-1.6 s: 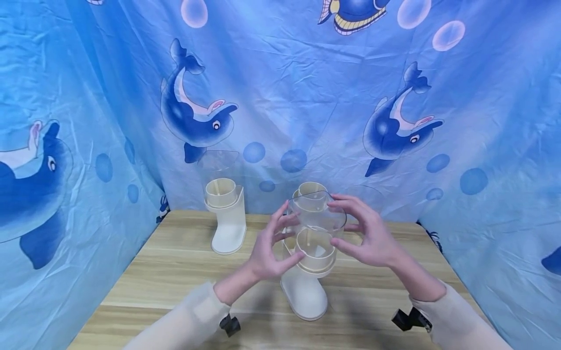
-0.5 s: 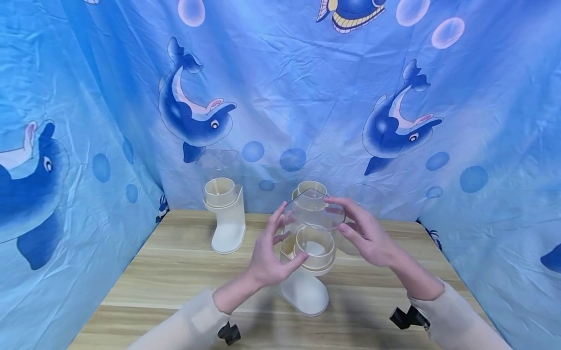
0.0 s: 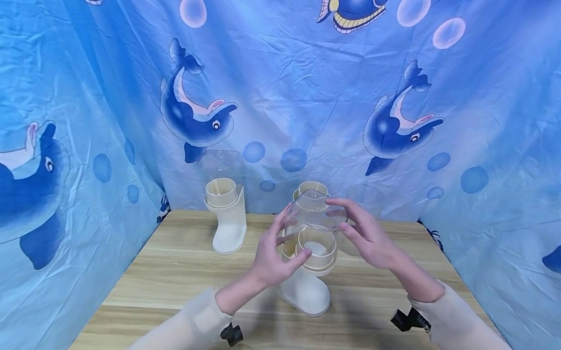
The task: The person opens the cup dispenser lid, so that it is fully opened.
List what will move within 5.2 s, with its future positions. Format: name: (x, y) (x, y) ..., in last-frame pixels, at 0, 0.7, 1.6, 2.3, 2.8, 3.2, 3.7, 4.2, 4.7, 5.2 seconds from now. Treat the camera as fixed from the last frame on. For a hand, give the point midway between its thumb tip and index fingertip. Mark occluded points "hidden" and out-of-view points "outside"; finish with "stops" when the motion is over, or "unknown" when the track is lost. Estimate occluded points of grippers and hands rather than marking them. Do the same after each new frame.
left hand: (296, 229) (296, 229) (297, 232) (296, 237) stops
right hand: (329, 215) (333, 212) (336, 206) (329, 194) (292, 215) (294, 218) (292, 218) (307, 216) (306, 216) (303, 211)

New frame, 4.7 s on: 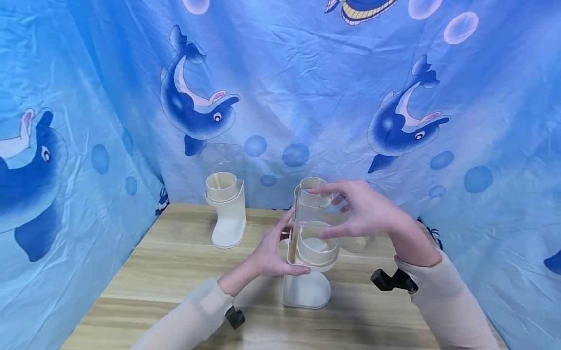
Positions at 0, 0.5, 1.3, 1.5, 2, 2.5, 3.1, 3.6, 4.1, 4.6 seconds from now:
cream cup dispenser base: (309, 268) (309, 269) (310, 267) (310, 267) (310, 268) (305, 271) (301, 272) (296, 273) (293, 272) (290, 272)
clear plastic dispenser cover: (319, 221) (320, 219) (324, 211) (338, 204) (386, 207) (401, 215) (410, 213) (417, 214) (415, 218) (406, 223)
left hand: (297, 238) (299, 238) (298, 239) (302, 241) (321, 239) (316, 243) (312, 244) (311, 244) (308, 241) (304, 241)
right hand: (310, 215) (308, 210) (316, 198) (334, 188) (381, 181) (396, 186) (408, 185) (421, 186) (424, 191) (411, 198)

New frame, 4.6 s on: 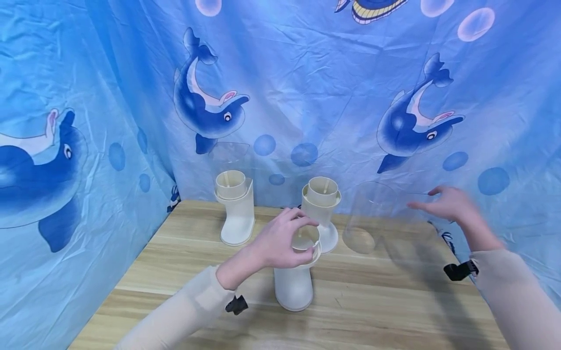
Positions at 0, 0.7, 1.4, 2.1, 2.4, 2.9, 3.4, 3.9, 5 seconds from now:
cream cup dispenser base: (296, 269) (294, 266) (298, 264) (287, 240) (280, 228) (281, 217) (284, 211) (298, 207) (298, 207)
clear plastic dispenser cover: (416, 225) (406, 229) (406, 229) (407, 230) (408, 231) (410, 232) (412, 231) (419, 226) (419, 226)
left hand: (311, 240) (312, 242) (311, 239) (293, 214) (287, 201) (284, 190) (283, 185) (286, 168) (213, 178)
right hand: (422, 199) (408, 209) (406, 208) (404, 209) (404, 210) (406, 211) (406, 211) (417, 186) (270, 148)

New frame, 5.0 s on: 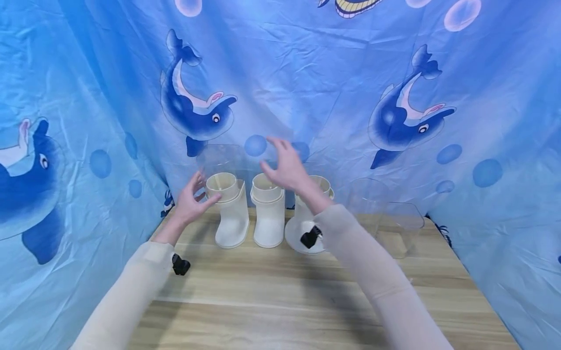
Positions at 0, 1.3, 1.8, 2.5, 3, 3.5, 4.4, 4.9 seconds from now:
cream cup dispenser base: (230, 210) (222, 208) (249, 221) (289, 245) (305, 264) (303, 269) stops
clear plastic dispenser cover: (223, 166) (219, 159) (245, 159) (300, 181) (315, 206) (315, 215) (316, 221) (319, 220)
left hand: (203, 180) (202, 166) (224, 171) (276, 196) (293, 217) (293, 227) (289, 210) (290, 217)
right hand: (257, 148) (223, 153) (252, 153) (311, 185) (327, 210) (327, 219) (332, 217) (339, 213)

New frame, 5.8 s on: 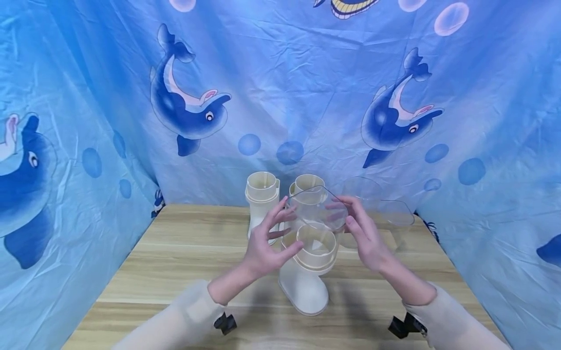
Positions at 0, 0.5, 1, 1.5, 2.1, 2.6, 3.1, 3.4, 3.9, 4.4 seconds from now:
left hand: (289, 222) (289, 226) (293, 231) (293, 232) (288, 235) (290, 235) stops
right hand: (336, 209) (336, 209) (337, 208) (335, 205) (326, 187) (282, 212) (284, 214) stops

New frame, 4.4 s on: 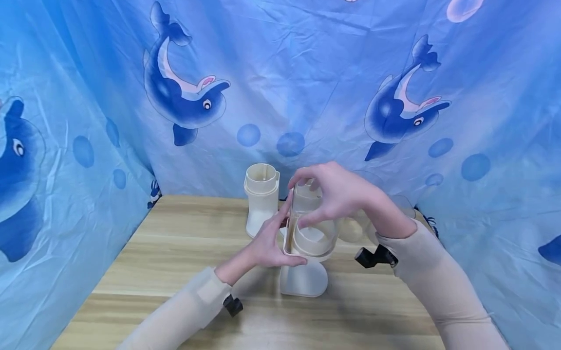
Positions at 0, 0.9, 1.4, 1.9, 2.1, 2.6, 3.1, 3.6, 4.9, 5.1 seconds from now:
cream cup dispenser base: (307, 260) (306, 259) (307, 258) (306, 255) (306, 255) (306, 258) (307, 257) (308, 258) (296, 268) (293, 269)
clear plastic dispenser cover: (317, 211) (318, 212) (319, 208) (318, 206) (318, 206) (315, 203) (364, 180) (404, 190) (439, 183) (441, 182)
left hand: (293, 228) (294, 228) (293, 227) (293, 225) (292, 226) (292, 226) (305, 226) (311, 228) (311, 242) (309, 242)
right hand: (289, 209) (289, 209) (309, 198) (313, 203) (312, 199) (296, 194) (348, 153) (393, 160) (450, 150) (453, 150)

